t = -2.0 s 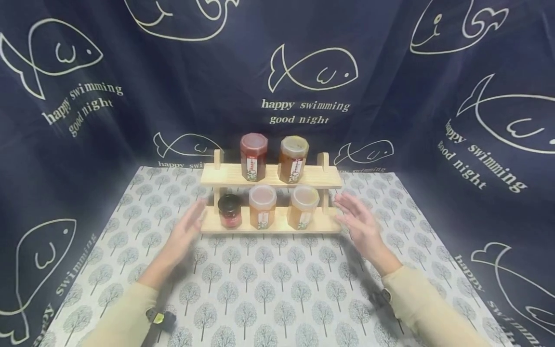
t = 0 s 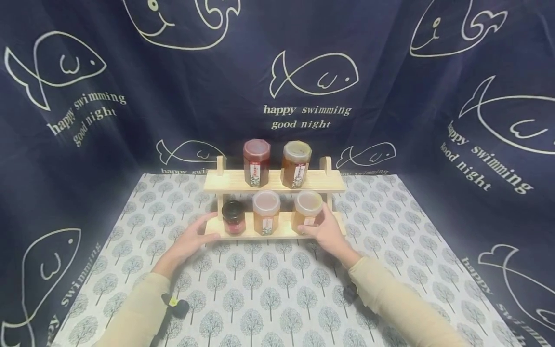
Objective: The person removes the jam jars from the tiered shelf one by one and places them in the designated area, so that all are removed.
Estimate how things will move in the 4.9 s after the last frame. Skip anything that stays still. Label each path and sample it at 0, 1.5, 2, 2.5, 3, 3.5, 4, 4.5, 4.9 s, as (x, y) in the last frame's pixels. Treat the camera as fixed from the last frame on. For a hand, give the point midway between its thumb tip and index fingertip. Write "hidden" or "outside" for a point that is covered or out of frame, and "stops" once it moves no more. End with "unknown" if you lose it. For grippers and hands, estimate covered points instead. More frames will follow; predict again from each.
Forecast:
yellow jam jar: (307, 211) (306, 206) (307, 205) (314, 205) (324, 205) (332, 205) (343, 204) (354, 202) (362, 199)
right hand: (308, 214) (307, 210) (309, 208) (315, 208) (325, 208) (334, 207) (344, 205) (356, 202) (365, 200)

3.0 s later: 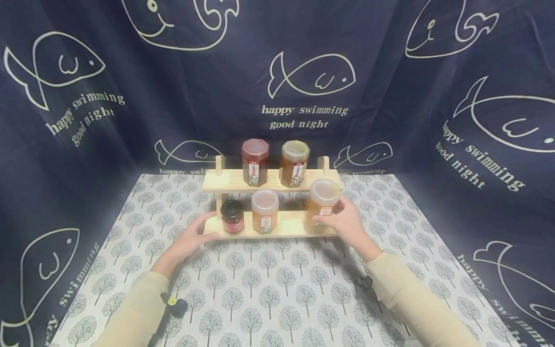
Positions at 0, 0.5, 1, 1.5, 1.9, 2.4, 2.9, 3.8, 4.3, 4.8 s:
yellow jam jar: (322, 203) (330, 204) (341, 202) (352, 201) (360, 198) (357, 192) (350, 188) (348, 192) (348, 194) (346, 197)
right hand: (323, 207) (332, 206) (342, 204) (354, 201) (362, 199) (362, 193) (356, 191) (355, 193) (363, 188) (360, 169)

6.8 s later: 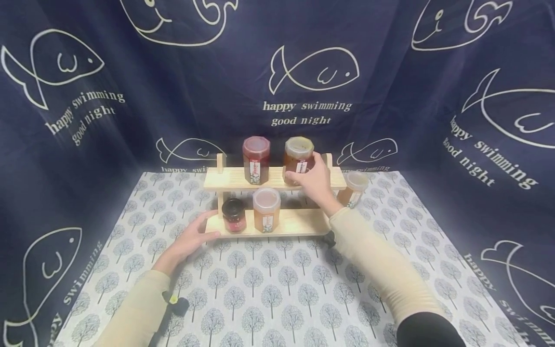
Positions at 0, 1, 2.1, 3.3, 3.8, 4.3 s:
dark amber jam jar: (298, 160) (343, 159) (377, 185) (362, 211) stops
right hand: (302, 163) (347, 163) (382, 185) (368, 212) (366, 211) (376, 200)

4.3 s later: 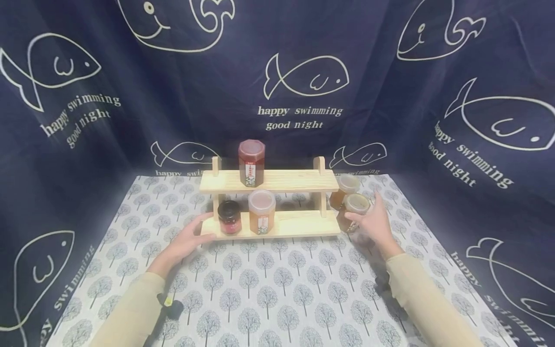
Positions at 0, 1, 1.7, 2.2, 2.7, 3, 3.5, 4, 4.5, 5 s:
peach-orange jam jar: (262, 212) (262, 212) (262, 211) (261, 211) (261, 211) (262, 211) (263, 211) (262, 211) (261, 206) (268, 198)
right hand: (367, 201) (291, 212) (263, 213) (262, 213) (262, 214) (262, 214) (263, 214) (263, 214) (262, 208) (268, 201)

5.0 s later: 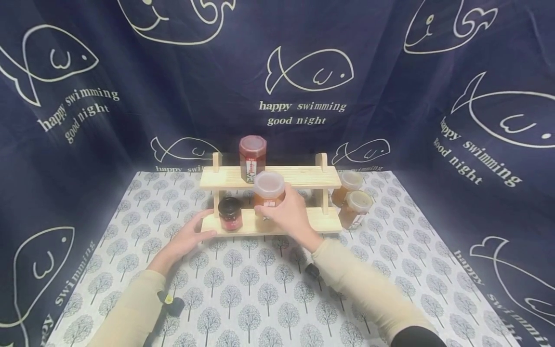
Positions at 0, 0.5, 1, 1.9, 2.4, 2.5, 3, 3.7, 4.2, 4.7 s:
peach-orange jam jar: (270, 195) (290, 183) (324, 174) (380, 162) (390, 163) (391, 162) (385, 171) (380, 186) stops
right hand: (269, 198) (290, 185) (323, 172) (384, 161) (394, 166) (394, 164) (391, 174) (385, 187) (393, 179) (370, 150)

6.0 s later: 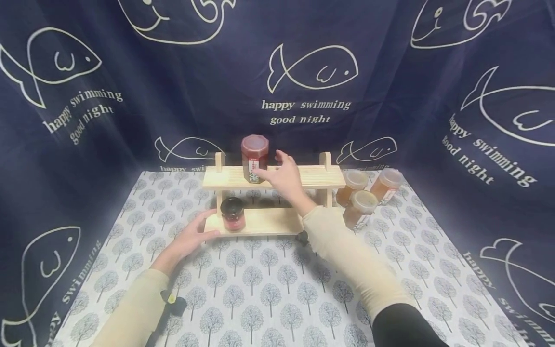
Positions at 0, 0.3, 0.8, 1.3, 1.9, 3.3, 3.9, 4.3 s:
large red jam jar: (255, 158) (255, 158) (255, 158) (256, 158) (255, 158) (277, 150) (335, 157) (379, 175)
right hand: (271, 158) (262, 161) (263, 161) (264, 160) (260, 159) (279, 154) (336, 162) (383, 177)

